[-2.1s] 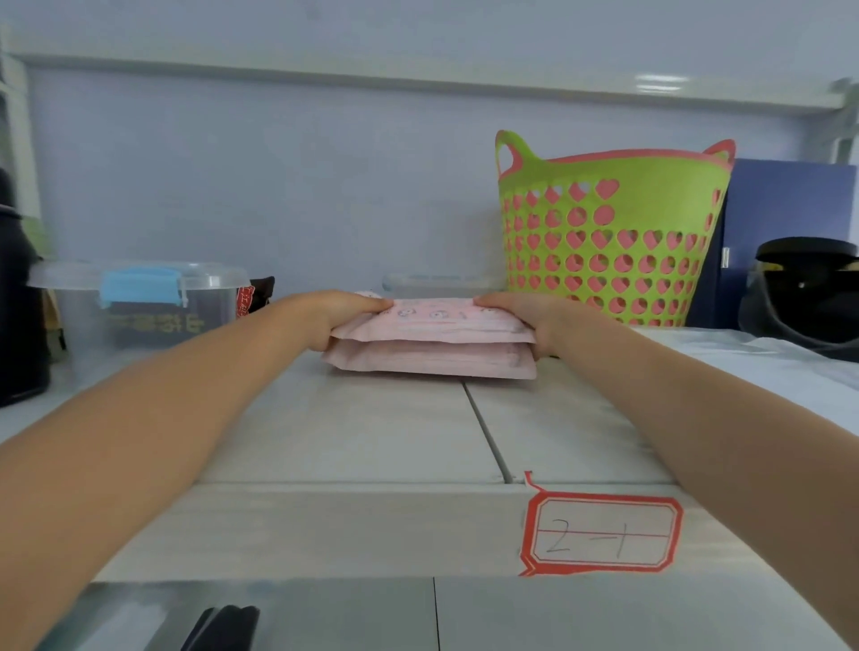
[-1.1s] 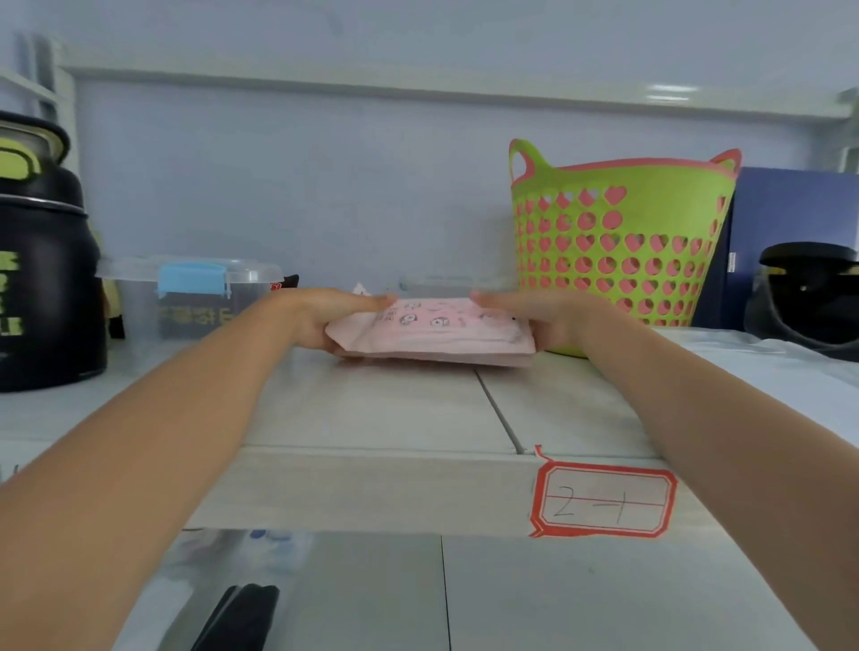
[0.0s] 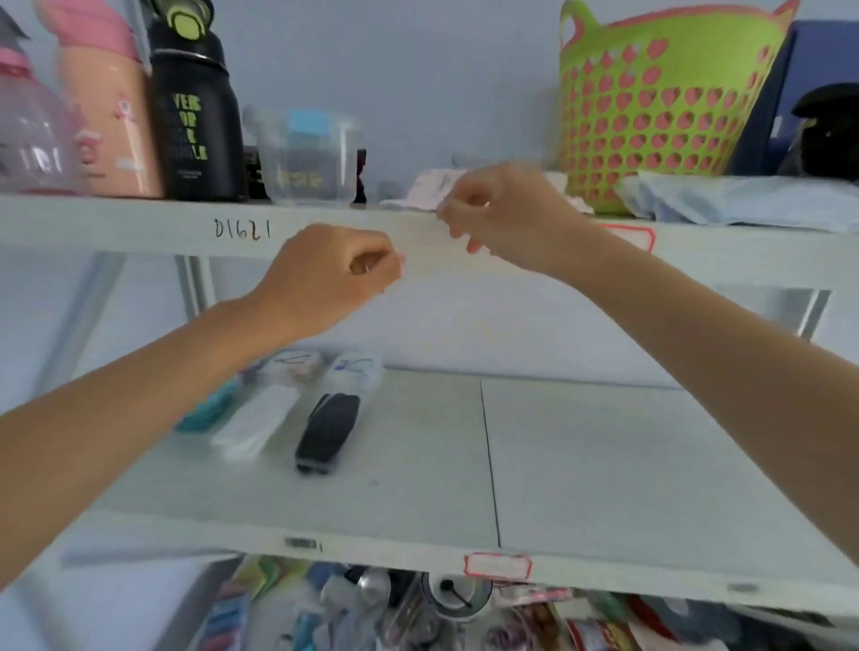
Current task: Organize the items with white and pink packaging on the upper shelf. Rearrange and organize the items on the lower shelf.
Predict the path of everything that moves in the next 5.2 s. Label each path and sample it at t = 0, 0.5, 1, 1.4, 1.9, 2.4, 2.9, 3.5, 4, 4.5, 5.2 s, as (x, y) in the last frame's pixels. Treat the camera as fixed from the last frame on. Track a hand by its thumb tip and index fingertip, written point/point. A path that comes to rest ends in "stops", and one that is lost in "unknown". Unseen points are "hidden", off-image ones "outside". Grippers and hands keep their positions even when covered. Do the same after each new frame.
stack of teal masks: (208, 408) (208, 408) (208, 408) (193, 398) (191, 398) (321, 331) (437, 410) (486, 373) (513, 378) stops
left hand: (402, 246)/(393, 271) (328, 436)/(322, 428) (200, 375)/(197, 387) (189, 383)/(170, 394) (195, 385)/(192, 397) (313, 340)/(321, 326) (430, 418)/(425, 400) (483, 364)/(474, 381) (512, 368)/(495, 382) (487, 342)/(476, 366) (280, 348)/(270, 364)
right hand: (448, 198)/(447, 218) (401, 439)/(410, 420) (300, 397)/(304, 401) (219, 377)/(231, 387) (192, 391)/(199, 391) (320, 345)/(336, 338) (433, 427)/(454, 398) (496, 380)/(490, 383) (525, 386)/(521, 391) (533, 357)/(543, 355) (352, 363)/(358, 361)

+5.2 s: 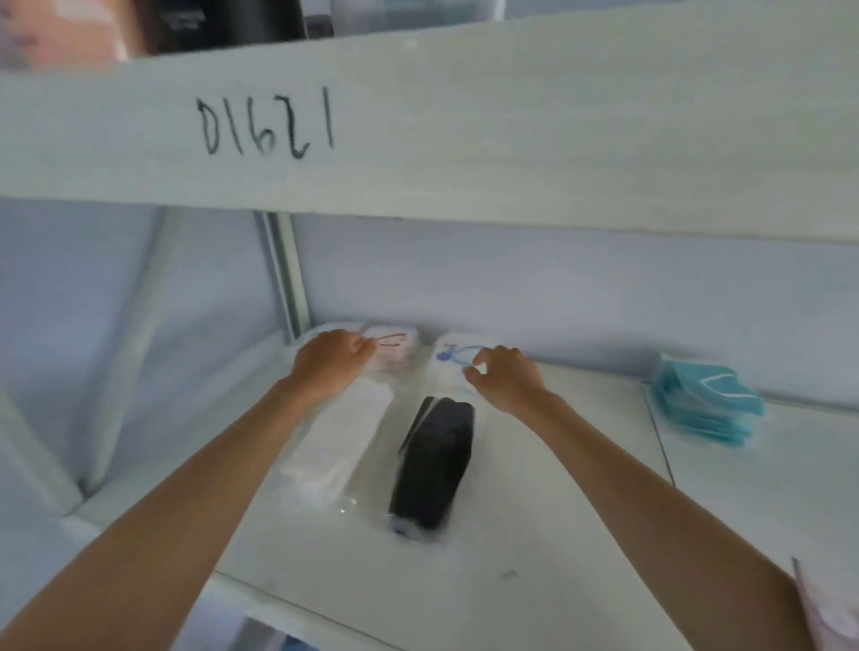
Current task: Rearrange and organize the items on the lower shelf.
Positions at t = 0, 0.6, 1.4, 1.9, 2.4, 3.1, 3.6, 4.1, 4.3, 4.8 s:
white masks with purple loops: (336, 329) (336, 329) (325, 317) (377, 322) (565, 456) (688, 427) outside outside (822, 432) (820, 434)
left hand: (369, 337)/(356, 355) (294, 334)/(286, 350) (318, 322)/(312, 322) (346, 336)/(354, 339) (534, 452)/(537, 435) (671, 442)/(653, 414) outside/(820, 412) outside/(843, 432) (855, 407)/(843, 410) (545, 367)/(528, 371)
right hand: (467, 364)/(473, 358) (368, 356)/(381, 358) (362, 338)/(365, 353) (390, 325)/(398, 324) (546, 492)/(591, 454) (693, 471)/(719, 440) outside (849, 452)/outside (841, 432)/outside (654, 373)/(655, 354)

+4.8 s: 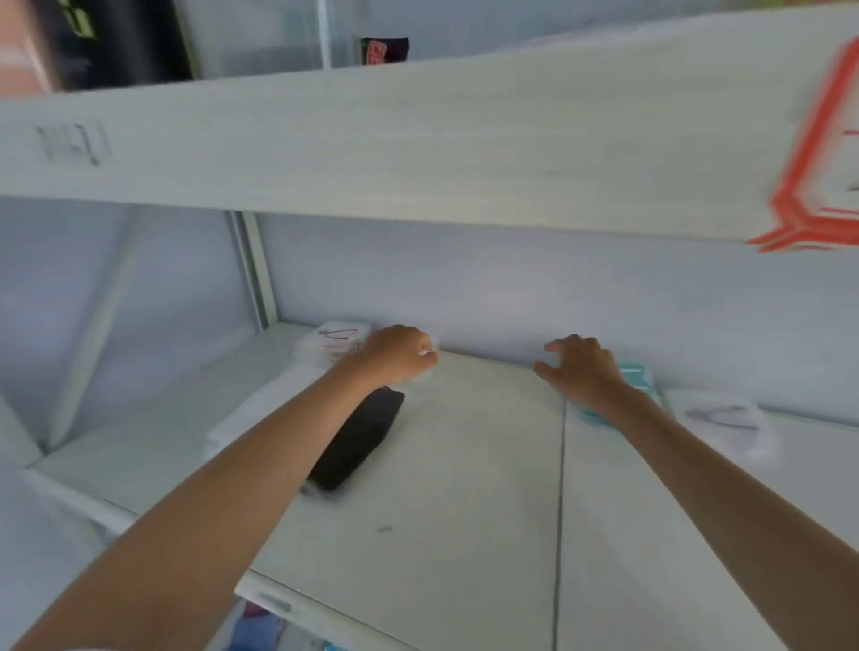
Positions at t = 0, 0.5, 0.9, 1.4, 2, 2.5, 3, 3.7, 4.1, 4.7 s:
white masks with red loops: (336, 340) (336, 340) (336, 340) (337, 339) (336, 329) (412, 323) (474, 419) (692, 405) outside (854, 453)
left hand: (439, 351)/(431, 356) (269, 345)/(261, 357) (269, 345)/(260, 359) (314, 328)/(309, 341) (323, 318)/(320, 327) (377, 330)/(379, 310) (447, 414)/(449, 392) (692, 399)/(683, 397) outside/(817, 416) (828, 440)/(818, 439)
right hand: (542, 361)/(553, 346) (353, 353)/(364, 357) (337, 346)/(344, 358) (331, 347)/(345, 350) (335, 336)/(333, 347) (393, 354)/(416, 330) (456, 450)/(496, 423) (694, 427)/(715, 406) outside outside

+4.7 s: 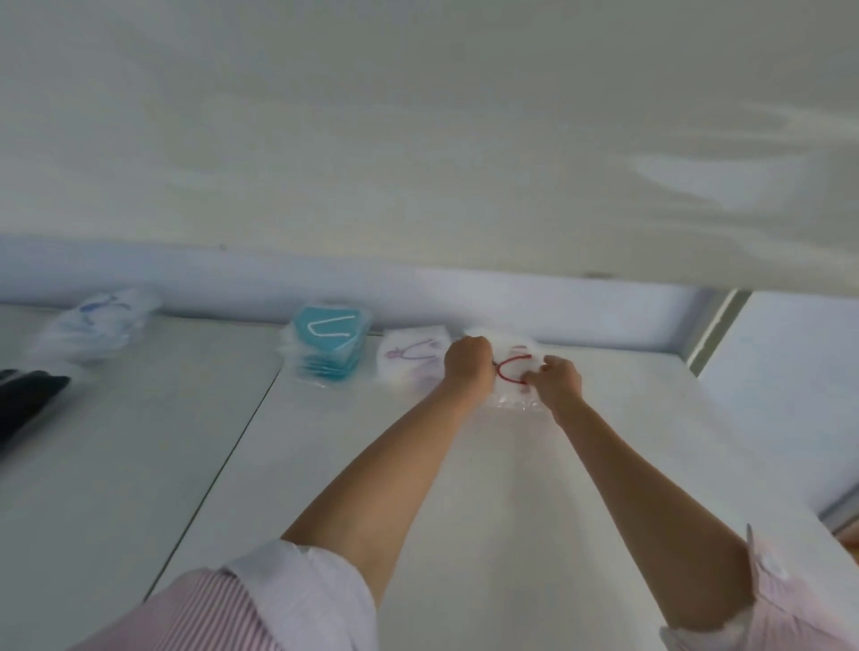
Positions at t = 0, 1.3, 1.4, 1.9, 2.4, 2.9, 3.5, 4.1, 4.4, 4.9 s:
white masks with blue loops: (97, 323) (97, 323) (97, 323) (97, 323) (108, 318) (120, 277) (162, 362) (169, 371) (171, 380) (213, 365)
left hand: (481, 361)/(480, 361) outside outside (39, 311)/(50, 329) (88, 316)/(77, 327) (92, 287)/(96, 273) (108, 346)/(144, 326) (107, 348)/(147, 327) (139, 356)/(153, 343) (158, 375)/(196, 347)
right hand: (526, 380)/(530, 378) (113, 343)/(142, 363) (104, 342)/(140, 359) (125, 316)/(136, 334) (116, 328)/(133, 334) (119, 287)/(146, 297) (151, 399)/(201, 357) (156, 400)/(220, 344) (144, 402)/(168, 377) (189, 381)/(216, 356)

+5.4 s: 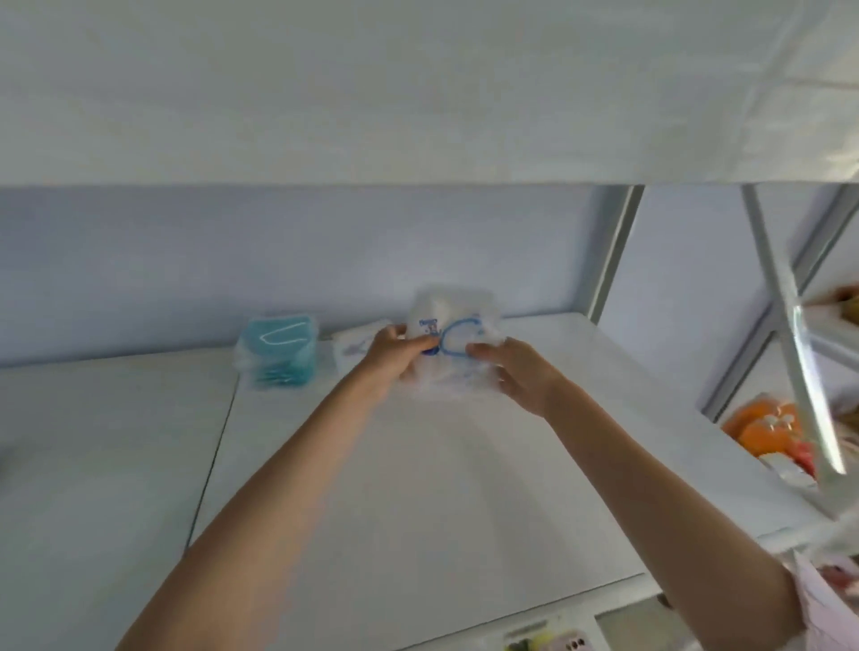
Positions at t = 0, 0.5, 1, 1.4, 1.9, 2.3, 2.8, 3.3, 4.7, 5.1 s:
white masks with blue loops: (454, 338) (526, 325) (511, 338) stops
stack of black masks: outside outside outside outside outside outside outside outside (192, 380) (187, 380)
left hand: (437, 340)/(433, 342) (525, 314)/(496, 327) (497, 307)/(500, 313) (431, 312)/(433, 316) (230, 396)/(223, 401) outside outside outside (176, 373)/(163, 392) outside
right hand: (466, 350)/(460, 345) (542, 336)/(546, 338) (522, 338)/(529, 349) (515, 308)/(519, 298) (301, 380)/(319, 362) (72, 438)/(113, 419) outside outside (204, 406)/(206, 404) (31, 397)/(45, 409)

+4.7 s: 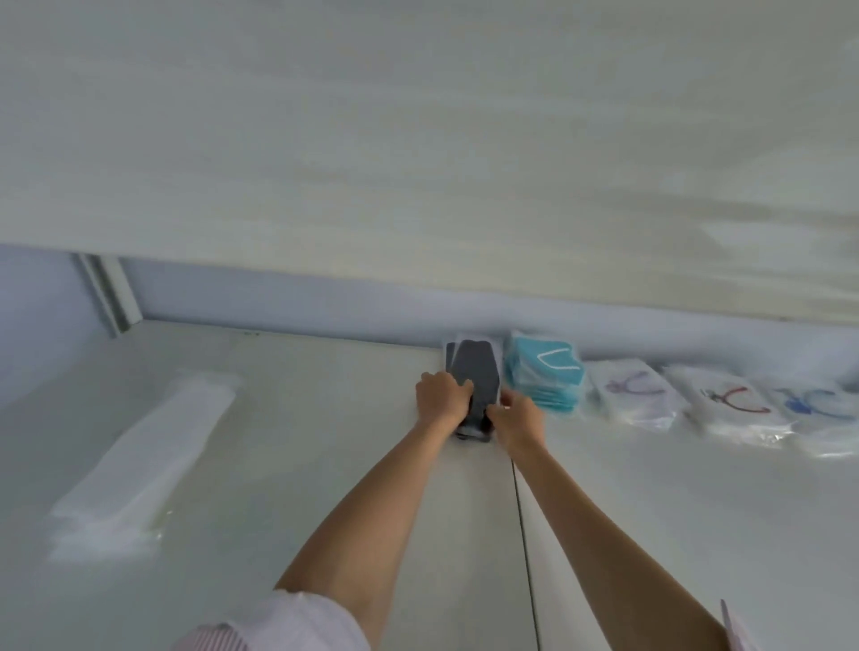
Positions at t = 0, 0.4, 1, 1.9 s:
stack of long white masks: (145, 459) (145, 459) (161, 462) (336, 377)
left hand: (468, 377)/(444, 389) (308, 334)/(305, 352) (182, 418)/(173, 437) (317, 400)/(322, 386)
right hand: (490, 414)/(487, 411) (391, 380)/(389, 391) (157, 467)/(179, 461) (320, 433)/(352, 400)

